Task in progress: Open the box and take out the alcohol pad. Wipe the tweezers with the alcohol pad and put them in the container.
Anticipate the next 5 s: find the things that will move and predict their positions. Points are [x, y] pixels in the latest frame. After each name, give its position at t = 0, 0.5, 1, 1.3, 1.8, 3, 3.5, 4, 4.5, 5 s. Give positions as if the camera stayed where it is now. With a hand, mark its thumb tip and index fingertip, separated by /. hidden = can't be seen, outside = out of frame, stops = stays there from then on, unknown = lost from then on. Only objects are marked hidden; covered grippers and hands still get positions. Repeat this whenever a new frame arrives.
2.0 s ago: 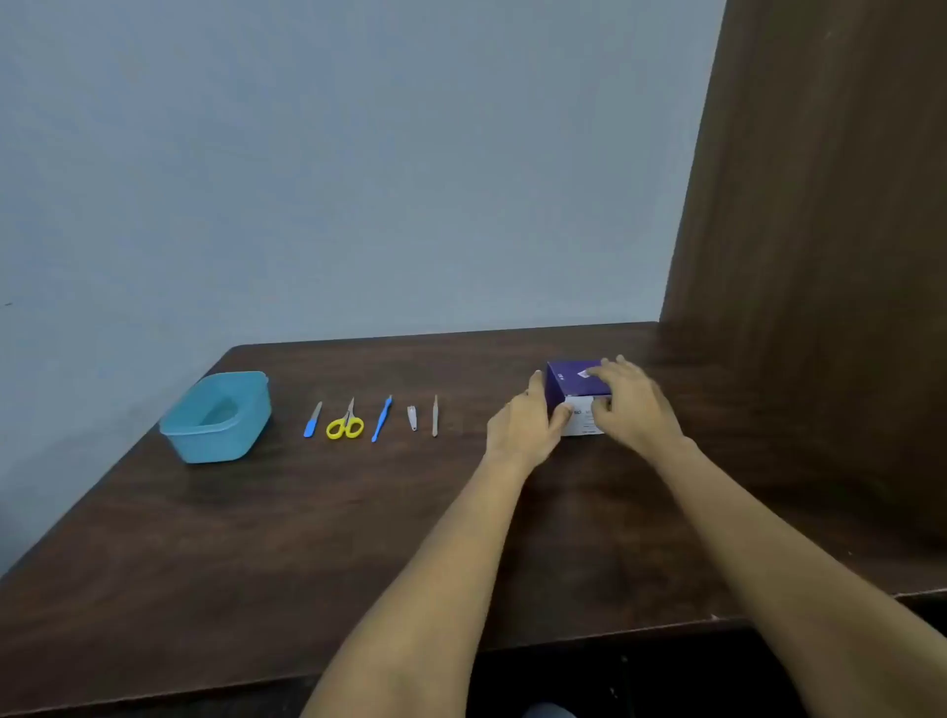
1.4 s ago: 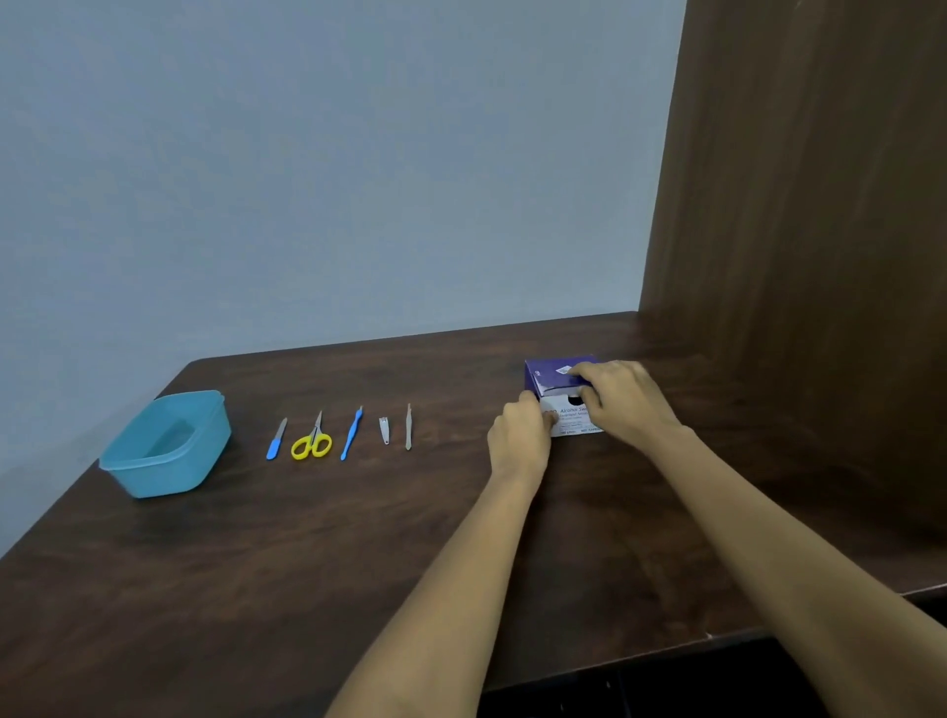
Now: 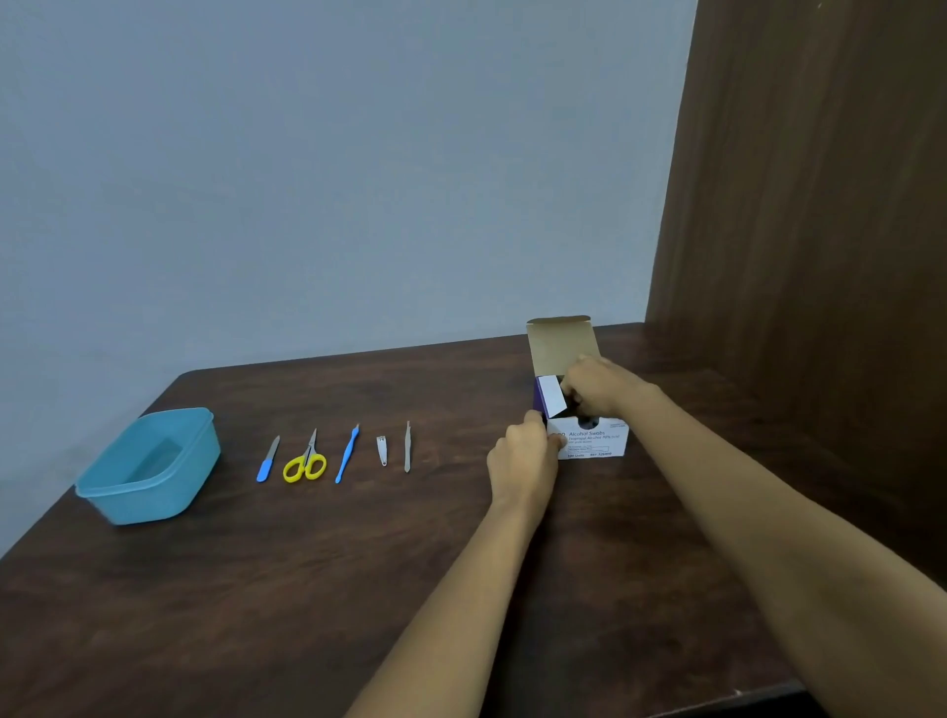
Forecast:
white alcohol pad: hidden [575, 366] [495, 367] [461, 418] [476, 428] [464, 431] [457, 427] [473, 419] stops
metal tweezers: [407, 447] [407, 447] [407, 447] [407, 447] hidden [442, 446] [443, 446] [457, 450] stops
left hand: [558, 430]/[539, 430] [560, 431]/[539, 430] [447, 427]/[428, 427] [419, 442]/[401, 445] [391, 454]/[398, 443] [430, 468]/[437, 471] [427, 468]/[439, 471] [438, 475]/[446, 476] stops
right hand: [595, 413]/[588, 411] [591, 362]/[587, 361] [498, 366]/[495, 367] [466, 419]/[460, 422] [481, 425]/[480, 424] [456, 439]/[453, 428] [458, 427]/[456, 421] [468, 421]/[467, 418] [465, 425]/[462, 416] [465, 418]/[460, 421]

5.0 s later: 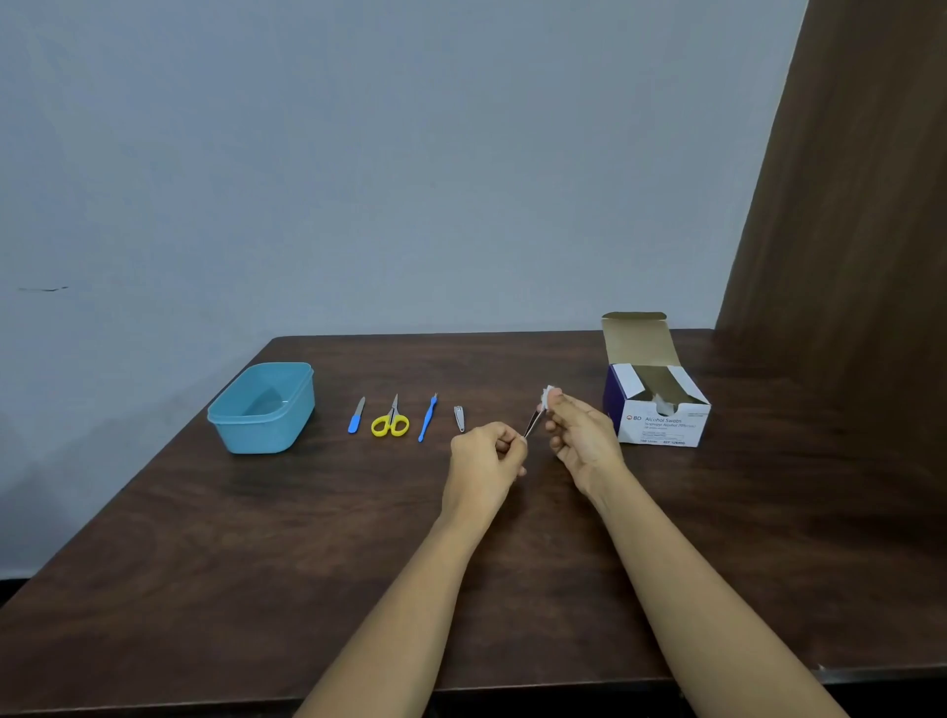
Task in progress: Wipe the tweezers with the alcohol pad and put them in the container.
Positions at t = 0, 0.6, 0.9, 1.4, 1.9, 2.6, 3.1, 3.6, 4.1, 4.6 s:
white alcohol pad: [547, 397] [550, 400] [544, 405] [545, 404] [532, 407] [522, 409] [520, 412] [521, 407] [525, 414] [555, 401]
right hand: [546, 391]/[540, 395] [543, 398]/[543, 400] [537, 408]/[536, 404] [541, 402]/[536, 402] [527, 400]/[521, 412] [519, 413]/[525, 403] [515, 406]/[518, 408] [519, 395]/[525, 408] [527, 414]/[521, 411] [551, 400]/[548, 402]

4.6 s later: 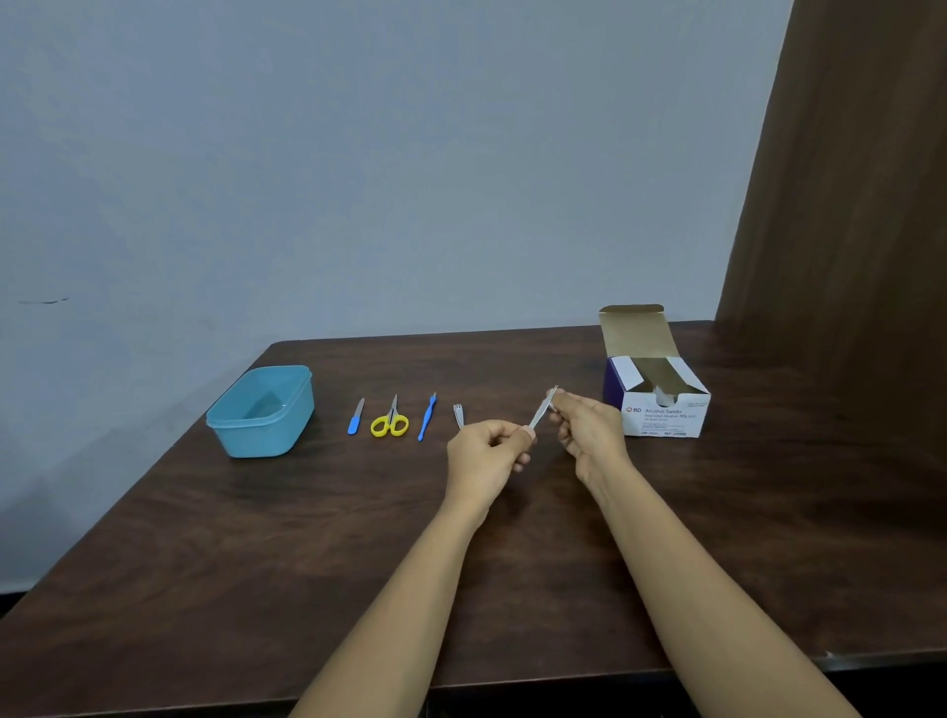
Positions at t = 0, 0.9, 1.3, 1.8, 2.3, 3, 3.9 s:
white alcohol pad: [553, 395] [512, 412] [525, 404] [556, 387] [569, 376] [568, 379] [546, 390]
metal tweezers: [542, 410] [518, 393] [530, 392] [541, 407] [533, 400] [537, 402] [529, 406]
left hand: [526, 429]/[532, 438] [506, 416]/[508, 427] [518, 419]/[520, 430] [526, 426]/[524, 436] [517, 420]/[516, 431] stops
right hand: [549, 395]/[547, 397] [514, 416]/[503, 408] [526, 409]/[517, 400] [553, 388]/[551, 381] [564, 382]/[570, 373] [563, 383]/[569, 374] [541, 389]/[540, 384]

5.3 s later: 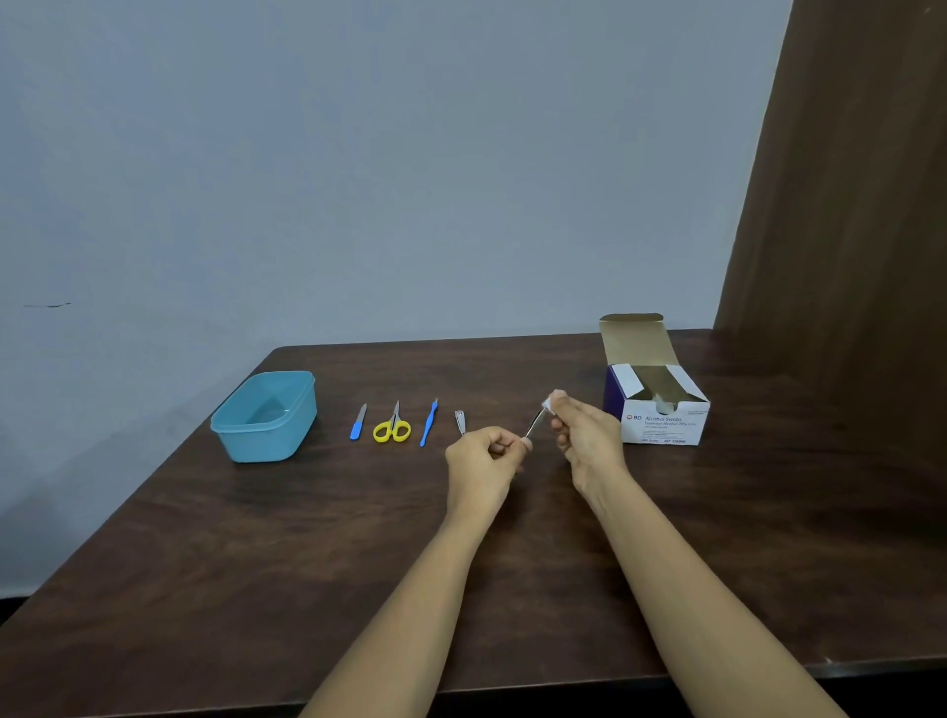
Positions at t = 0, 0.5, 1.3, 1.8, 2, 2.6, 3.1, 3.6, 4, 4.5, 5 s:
white alcohol pad: [550, 401] [526, 417] [554, 403] [520, 416] [517, 419] [531, 416] [518, 423] [567, 394] [529, 416] [519, 415] [511, 409]
metal tweezers: [537, 420] [528, 412] [542, 419] [527, 406] [527, 406] [533, 408] [525, 402] [536, 404] [533, 398] [525, 394] [514, 392]
left hand: [527, 437]/[527, 450] [516, 434]/[517, 443] [526, 435]/[527, 444] [508, 429]/[511, 434] [505, 429]/[506, 431] [511, 434]/[519, 428] [507, 429]/[511, 427] [509, 430]/[517, 425] [515, 429]/[515, 422] [509, 428]/[510, 420] [508, 433]/[506, 425]
right hand: [548, 396]/[544, 401] [525, 407]/[518, 419] [558, 395]/[552, 401] [518, 409]/[510, 423] [511, 412]/[512, 421] [533, 403]/[535, 415] [512, 413]/[516, 424] [563, 395]/[564, 399] [522, 422]/[530, 420] [520, 418]/[516, 413] [514, 421]/[507, 416]

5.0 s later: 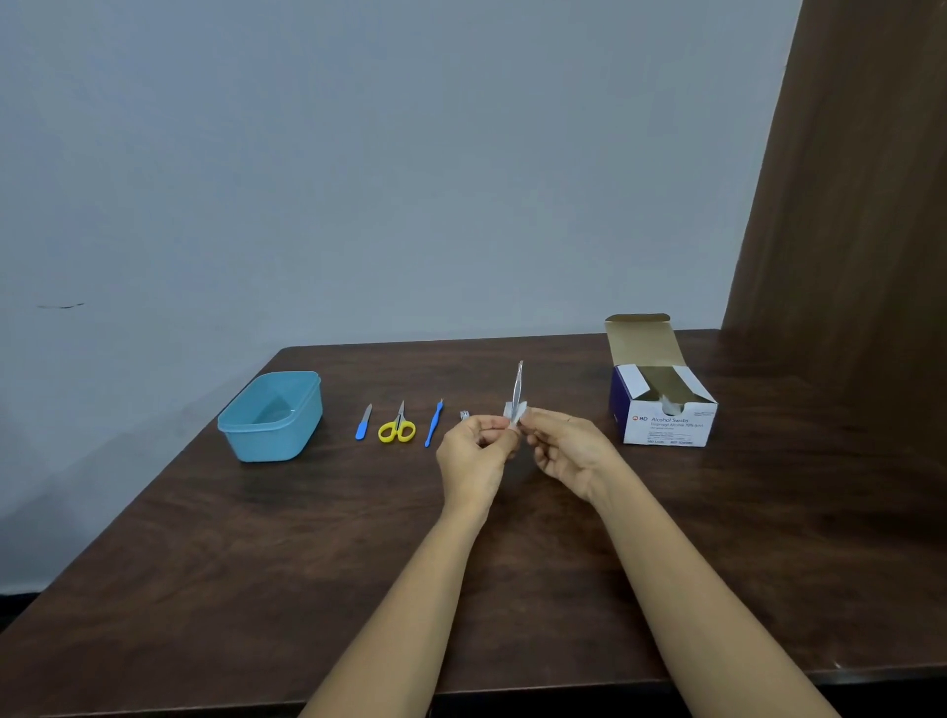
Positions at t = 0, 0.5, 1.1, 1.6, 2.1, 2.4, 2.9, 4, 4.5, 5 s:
white alcohol pad: [515, 410] [526, 414] [507, 427] [508, 428] [497, 435] [498, 435] [487, 431] [437, 415] [432, 420] [445, 404]
metal tweezers: [518, 392] [528, 399] [495, 403] [502, 410] [482, 404] [477, 402] [461, 388] hidden hidden hidden
left hand: [512, 434]/[510, 425] [528, 426]/[498, 421] [497, 394]/[518, 402] [504, 404]/[513, 408] [485, 399]/[492, 400] [481, 400]/[487, 399] [461, 379]/[466, 380] [279, 397]/[259, 391] [276, 402]/[273, 393] [297, 368]/[284, 351]
right hand: [518, 422]/[511, 417] [519, 405]/[514, 427] [500, 422]/[494, 431] [499, 417]/[495, 429] [492, 436]/[491, 437] [492, 433]/[486, 437] [483, 431]/[475, 434] [444, 408]/[439, 416] [439, 411]/[436, 421] [449, 399]/[441, 408]

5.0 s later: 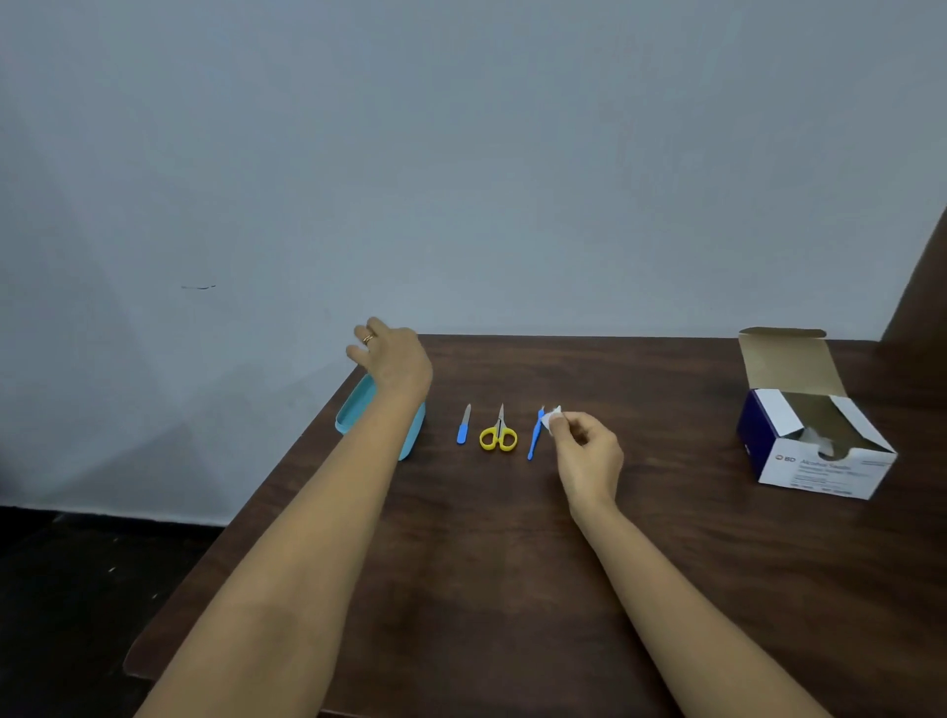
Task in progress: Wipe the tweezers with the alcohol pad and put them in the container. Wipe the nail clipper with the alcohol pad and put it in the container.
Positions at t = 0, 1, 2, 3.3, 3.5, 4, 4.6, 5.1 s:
white alcohol pad: [552, 419] [616, 418] [628, 414] [620, 421] [614, 424] [595, 434] [603, 443] [636, 419]
silver nail clipper: [576, 442] [576, 442] [600, 419] [588, 426] [585, 423] [578, 420] [593, 426] [618, 449]
left hand: [404, 368]/[392, 349] [575, 415]/[537, 415] [612, 428]/[604, 425] [599, 430]/[603, 429] [595, 429]/[598, 422] [588, 425]/[581, 417] [601, 436]/[590, 425] [617, 461]/[621, 453]
right hand: [557, 414]/[548, 423] [631, 416]/[622, 413] [631, 422]/[628, 406] [627, 424]/[621, 417] [621, 427]/[614, 420] [600, 437]/[592, 432] [597, 444]/[586, 443] [631, 420]/[626, 424]

